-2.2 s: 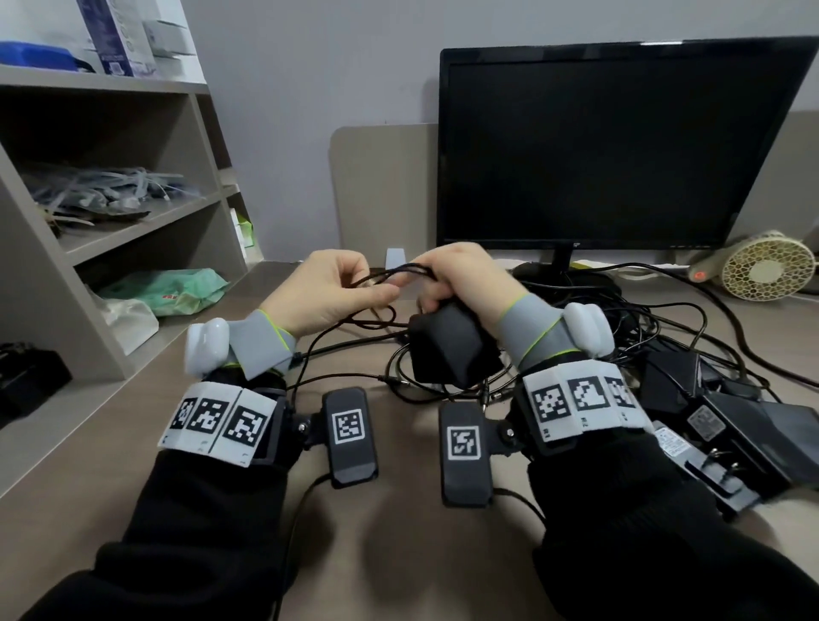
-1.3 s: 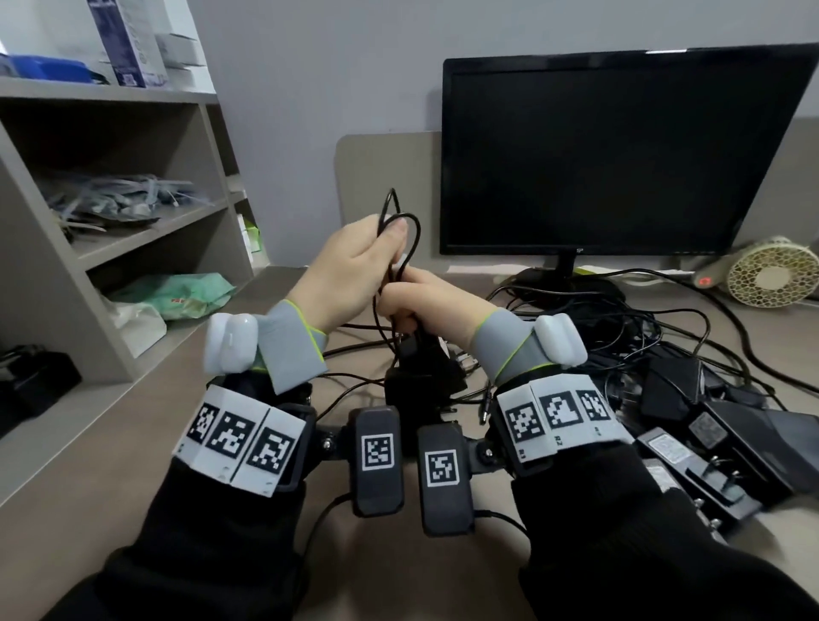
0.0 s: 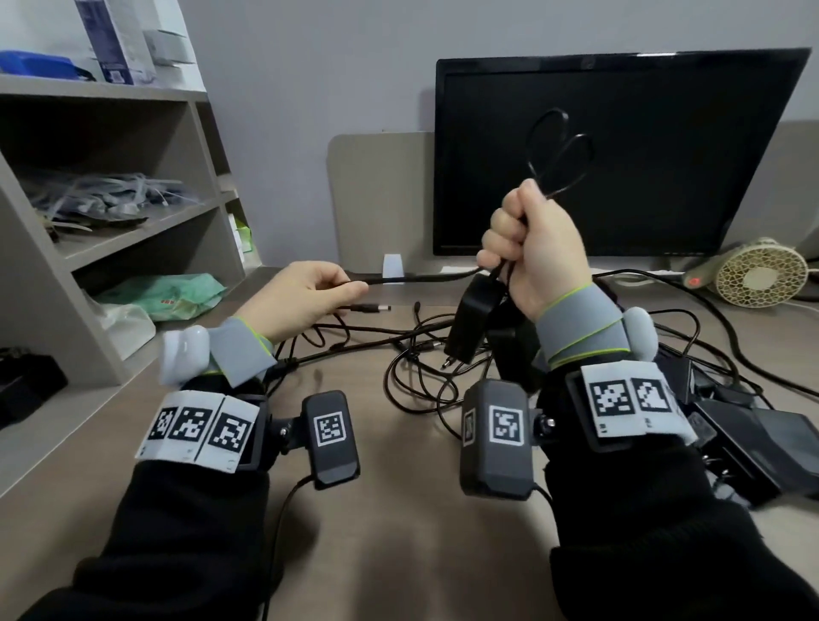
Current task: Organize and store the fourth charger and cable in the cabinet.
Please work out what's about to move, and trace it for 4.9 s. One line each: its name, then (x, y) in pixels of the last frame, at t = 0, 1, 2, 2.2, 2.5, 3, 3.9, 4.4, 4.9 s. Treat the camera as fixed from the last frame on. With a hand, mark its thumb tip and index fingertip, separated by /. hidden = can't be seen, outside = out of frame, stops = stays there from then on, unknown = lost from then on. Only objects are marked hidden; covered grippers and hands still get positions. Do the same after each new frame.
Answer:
black charger bundle with coiled cable: (486, 320) (501, 329) (491, 338) (497, 335) (515, 328) (472, 332) (363, 364) (184, 398) (123, 431)
left hand: (368, 284)/(348, 306) (380, 273)/(387, 290) (365, 224)/(377, 235) (371, 256)/(370, 272) (345, 275)/(359, 300) (464, 296)/(448, 297) (311, 220)/(322, 223) (204, 245)/(199, 247) (138, 273)/(126, 286)
right hand: (520, 187)/(526, 216) (505, 189)/(521, 227) (479, 221)/(467, 236) (500, 223)/(488, 236) (553, 217)/(542, 223) (485, 206)/(476, 219) (289, 244)/(308, 254) (163, 259)/(151, 254) (74, 346)/(107, 327)

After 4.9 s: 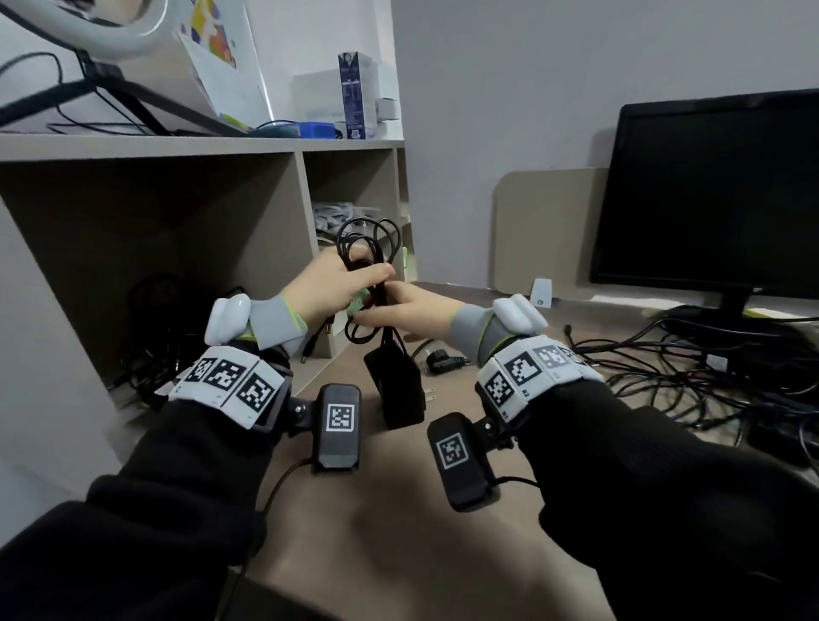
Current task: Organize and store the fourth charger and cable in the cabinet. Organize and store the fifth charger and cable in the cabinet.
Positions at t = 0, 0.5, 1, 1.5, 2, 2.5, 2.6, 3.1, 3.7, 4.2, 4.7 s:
black charger bundle with coiled cable: (394, 378) (390, 380) (332, 355) (316, 362) (320, 364) (323, 367) (322, 365) (312, 361) (302, 355) stops
left hand: (398, 272)/(375, 282) (385, 264)/(376, 278) (280, 271)/(261, 283) (266, 289)/(193, 279) (301, 282)/(306, 282) (325, 331)/(324, 335) (324, 333)/(323, 337) (311, 321)/(309, 335) (465, 297)/(465, 301) (660, 356)/(656, 356) (684, 361)/(680, 364)
right hand: (353, 318)/(361, 309) (393, 393)/(388, 363) (320, 366)/(339, 331) (307, 371)/(332, 333) (314, 363)/(341, 346) (316, 366)/(336, 355) (314, 366)/(336, 356) (312, 367)/(320, 363) (455, 335)/(454, 326) (722, 350)/(730, 354) (756, 355)/(759, 357)

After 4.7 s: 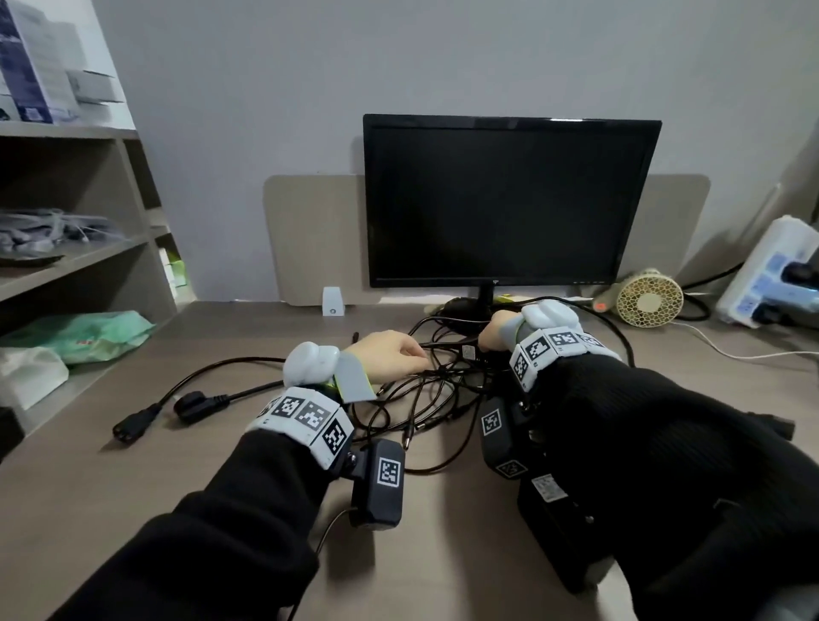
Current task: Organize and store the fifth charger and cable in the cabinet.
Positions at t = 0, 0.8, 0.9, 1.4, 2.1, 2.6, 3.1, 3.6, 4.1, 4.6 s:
black plug-in charger with cable: hidden (424, 372) (410, 375) (407, 345) (420, 344) (410, 333) (378, 305) (288, 278) (304, 306) (224, 308)
black plug-in charger with cable: hidden hidden hidden hidden hidden hidden (464, 324) (358, 284) (326, 346) (246, 341)
left hand: (430, 361)/(432, 363) (405, 349)/(412, 348) (401, 366)/(398, 362) (422, 364)/(419, 358) (438, 382)/(419, 357) (429, 368)/(413, 336) (409, 332)/(384, 326) (329, 292)/(307, 282) (348, 348)/(338, 309) (265, 331)/(260, 303)
right hand: (486, 343)/(492, 342) (428, 383)/(422, 374) (425, 374)/(414, 367) (388, 329)/(411, 323) (493, 383)/(506, 390) (470, 386)/(483, 378) (451, 294)/(471, 291) (338, 246)/(347, 227) (312, 281)/(331, 290) (390, 304)/(368, 291)

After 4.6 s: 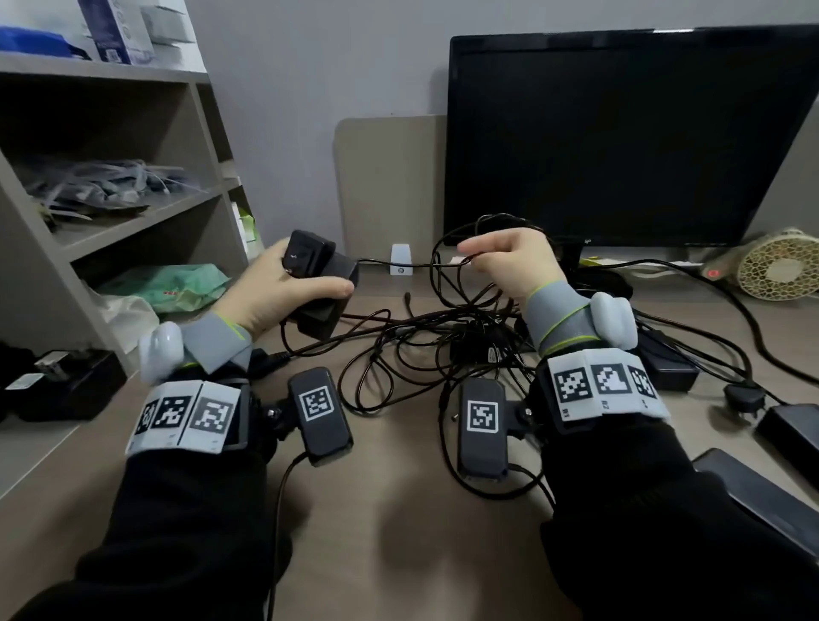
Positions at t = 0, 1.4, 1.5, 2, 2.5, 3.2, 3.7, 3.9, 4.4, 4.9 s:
black plug-in charger with cable: (307, 260) (385, 213) (399, 200) (521, 117) (434, 237) (437, 324) (464, 351) (463, 352) (474, 335) (461, 348)
black plug-in charger with cable: (328, 297) (429, 219) (445, 206) (557, 158) (470, 239) (467, 340) (501, 353) (500, 355) (512, 343) (499, 350)
left hand: (352, 286)/(341, 256) (423, 214)/(408, 193) (457, 232)/(421, 201) (410, 259)/(414, 285) (330, 181)/(340, 209) (403, 246)/(400, 229) (389, 194)/(404, 219) (395, 180)/(408, 215) (408, 248)/(382, 258) (415, 230)/(391, 252)
right hand: (479, 261)/(455, 247) (381, 261)/(391, 226) (391, 254)/(406, 214) (488, 151)/(489, 147) (459, 178)/(490, 212) (454, 202)/(448, 214) (390, 252)/(395, 269) (403, 249)/(428, 271) (494, 197)/(499, 213) (414, 247)/(404, 246)

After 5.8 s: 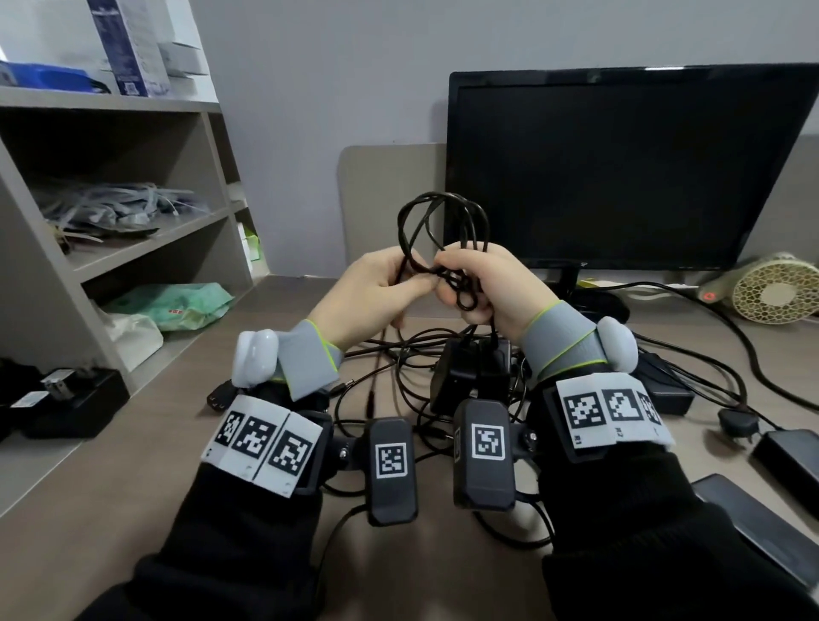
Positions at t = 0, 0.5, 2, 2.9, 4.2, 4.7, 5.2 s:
black plug-in charger with cable: (453, 375) (457, 385) (461, 375) (460, 368) (487, 354) (472, 367) (466, 370)
black plug-in charger with cable: (491, 371) (496, 370) (497, 377) (489, 374) (525, 358) (506, 371) (497, 372)
left hand: (431, 278)/(430, 285) (340, 258)/(336, 277) (387, 216)/(370, 207) (398, 247)/(365, 197) (319, 254)/(288, 289) (390, 265)/(397, 273) (411, 299)/(411, 275)
right hand: (438, 256)/(444, 271) (445, 269)/(435, 267) (418, 253)/(432, 284) (430, 253)/(440, 272) (519, 240)/(518, 242) (453, 259)/(446, 269) (441, 255)/(431, 261)

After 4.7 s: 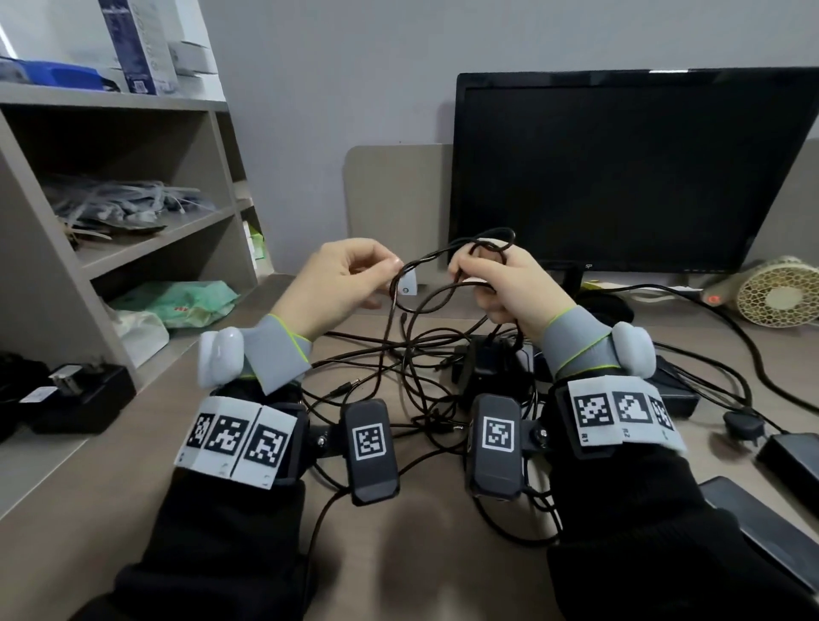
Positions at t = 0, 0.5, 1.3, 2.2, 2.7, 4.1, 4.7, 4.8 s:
left hand: (398, 265)/(405, 273) (419, 299)/(419, 275) (417, 271)/(423, 270) (340, 247)/(298, 288) (322, 247)/(291, 281) (412, 253)/(434, 263) (420, 257)/(425, 267) (418, 259)/(433, 262)
right hand: (461, 260)/(453, 270) (448, 255)/(439, 261) (426, 272)/(452, 280) (465, 251)/(462, 265) (479, 249)/(478, 264) (428, 283)/(442, 287) (423, 271)/(424, 287) (431, 263)/(431, 286)

